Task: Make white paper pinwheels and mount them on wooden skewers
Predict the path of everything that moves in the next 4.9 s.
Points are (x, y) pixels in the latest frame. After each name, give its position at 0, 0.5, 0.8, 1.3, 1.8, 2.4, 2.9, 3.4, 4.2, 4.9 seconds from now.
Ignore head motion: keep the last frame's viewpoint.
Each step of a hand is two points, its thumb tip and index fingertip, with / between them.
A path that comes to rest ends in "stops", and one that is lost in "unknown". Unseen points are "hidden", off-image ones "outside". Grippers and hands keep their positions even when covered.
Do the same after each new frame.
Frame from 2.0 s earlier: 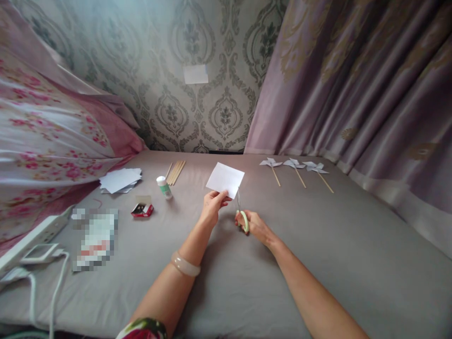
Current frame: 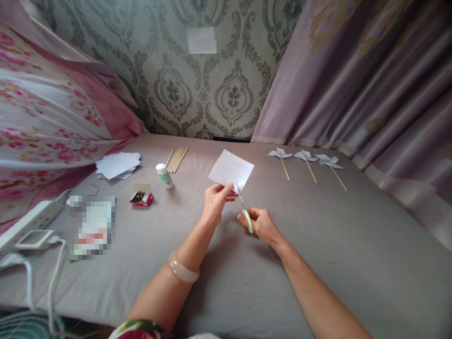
white paper square: (232, 170) (231, 170) (233, 171) (237, 173) (236, 172) (235, 172) (229, 171) (248, 196) (261, 179) (240, 172)
scissors with pale green handles: (244, 209) (244, 209) (245, 209) (247, 208) (247, 208) (247, 208) (254, 205) (274, 195) (282, 197) (269, 199)
left hand: (237, 183)/(234, 188) (237, 183)/(233, 189) (238, 184)/(235, 189) (241, 186)/(238, 191) (241, 187)/(237, 192) (241, 187)/(238, 191) (231, 185)/(230, 185) (238, 201)/(239, 202) (255, 197)/(248, 184) (248, 190)/(244, 186)
right hand: (235, 216)/(245, 224) (234, 216)/(248, 224) (235, 215)/(247, 223) (237, 214)/(247, 222) (237, 213)/(247, 222) (237, 214)/(247, 222) (245, 208)/(249, 214) (262, 199)/(267, 207) (268, 195)/(271, 203) (256, 199)/(259, 210)

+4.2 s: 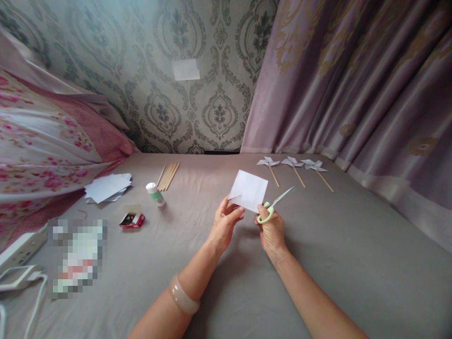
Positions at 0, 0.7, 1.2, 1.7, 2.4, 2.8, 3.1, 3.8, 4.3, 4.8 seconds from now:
white paper square: (249, 190) (228, 185) (224, 186) (223, 183) (222, 182) (223, 182) (223, 181) (230, 186) stops
scissors with pale green handles: (271, 206) (258, 209) (242, 224) (242, 223) (242, 221) stops
left hand: (244, 208)/(237, 196) (237, 202)/(233, 198) (233, 200)/(229, 196) (232, 200)/(228, 195) (232, 199)/(228, 196) (232, 200)/(228, 196) (232, 200)/(227, 196) (238, 204)/(234, 199) stops
right hand: (258, 205)/(261, 213) (246, 211)/(250, 221) (231, 231)/(242, 237) (233, 231)/(245, 238) (232, 231)/(246, 239) (233, 229)/(247, 238) (234, 229)/(247, 238) (236, 226)/(246, 236) stops

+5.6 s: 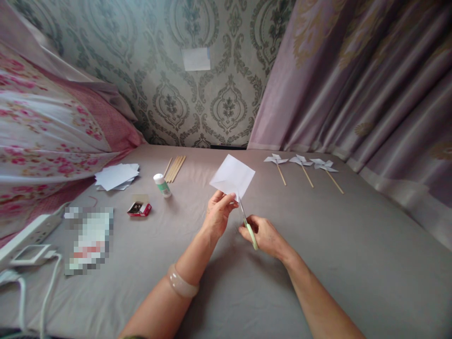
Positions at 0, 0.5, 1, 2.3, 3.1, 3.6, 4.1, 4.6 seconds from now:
white paper square: (232, 176) (249, 196) (252, 198) (232, 177) (234, 179) (234, 178) (233, 178) (238, 180)
scissors with pale green handles: (246, 221) (283, 198) (282, 199) (247, 220) (248, 218) stops
left hand: (237, 195)/(233, 191) (238, 202)/(240, 198) (240, 196)/(241, 196) (237, 194)/(231, 189) (238, 194)/(233, 189) (237, 195)/(232, 188) (238, 194)/(232, 188) (241, 196)/(236, 190)
right hand: (240, 228)/(243, 231) (269, 200)/(268, 205) (266, 203)/(271, 209) (238, 224)/(243, 240) (237, 226)/(246, 240) (237, 226)/(247, 239) (238, 223)/(251, 238) (240, 223)/(250, 237)

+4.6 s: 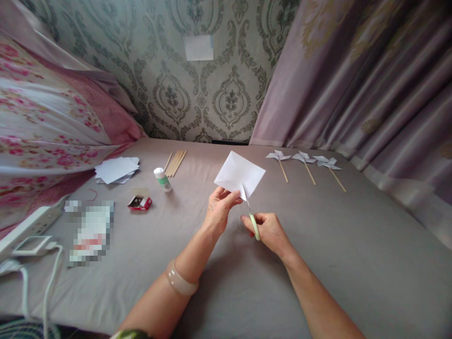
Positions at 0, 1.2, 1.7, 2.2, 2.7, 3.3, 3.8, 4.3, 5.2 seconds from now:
white paper square: (239, 175) (241, 175) (241, 176) (240, 175) (229, 176) (252, 198) (260, 187) (244, 177) (237, 174)
scissors with pale green handles: (251, 213) (250, 212) (251, 213) (250, 212) (258, 210) (276, 201) (283, 200) (269, 202) (249, 217)
left hand: (242, 192)/(237, 186) (243, 193)/(238, 186) (243, 192)/(239, 185) (243, 192)/(238, 185) (230, 188)/(228, 185) (242, 201)/(243, 198) (253, 200)/(251, 197) (243, 193)/(238, 192) (238, 189)/(233, 186)
right hand: (241, 218)/(251, 233) (241, 218)/(251, 233) (240, 218)/(249, 233) (241, 217)/(250, 233) (247, 214)/(252, 226) (262, 205)/(268, 212) (268, 200)/(270, 208) (259, 201)/(258, 215) (240, 219)/(247, 236)

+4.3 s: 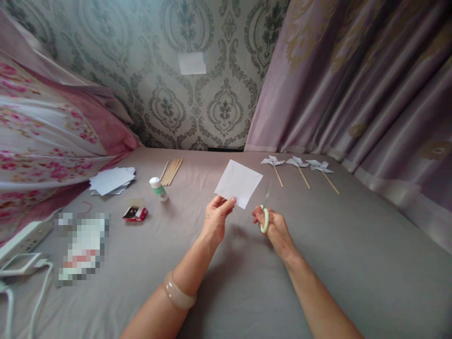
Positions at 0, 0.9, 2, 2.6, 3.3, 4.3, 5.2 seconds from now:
scissors with pale green handles: (264, 208) (239, 224) (241, 221) (241, 220) (245, 220) (245, 219) (241, 231)
right hand: (254, 207)/(255, 222) (237, 227)/(245, 243) (235, 227)/(244, 242) (236, 227)/(246, 241) (238, 225)/(247, 239) (238, 224)/(247, 239) (235, 223)/(243, 238)

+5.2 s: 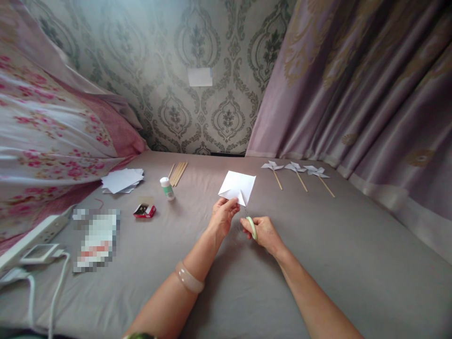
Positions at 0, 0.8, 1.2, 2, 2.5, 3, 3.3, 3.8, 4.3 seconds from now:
white paper square: (237, 187) (248, 204) (246, 211) stops
scissors with pale green handles: (248, 217) (317, 243) (326, 240) (323, 237) stops
green and white glue stick: (167, 188) (167, 188) (167, 188) (166, 187) (206, 187) (248, 195) (264, 184) (253, 196) (251, 200)
left hand: (240, 199)/(234, 200) (240, 212)/(239, 210) (220, 199)/(216, 195) (171, 191)/(166, 188) (210, 190)/(205, 187) (248, 202)/(244, 200) (241, 225)/(245, 221) (236, 224)/(245, 225) (226, 215)/(233, 214)
right hand: (239, 219)/(246, 234) (313, 248)/(329, 257) (323, 243)/(325, 248) unknown

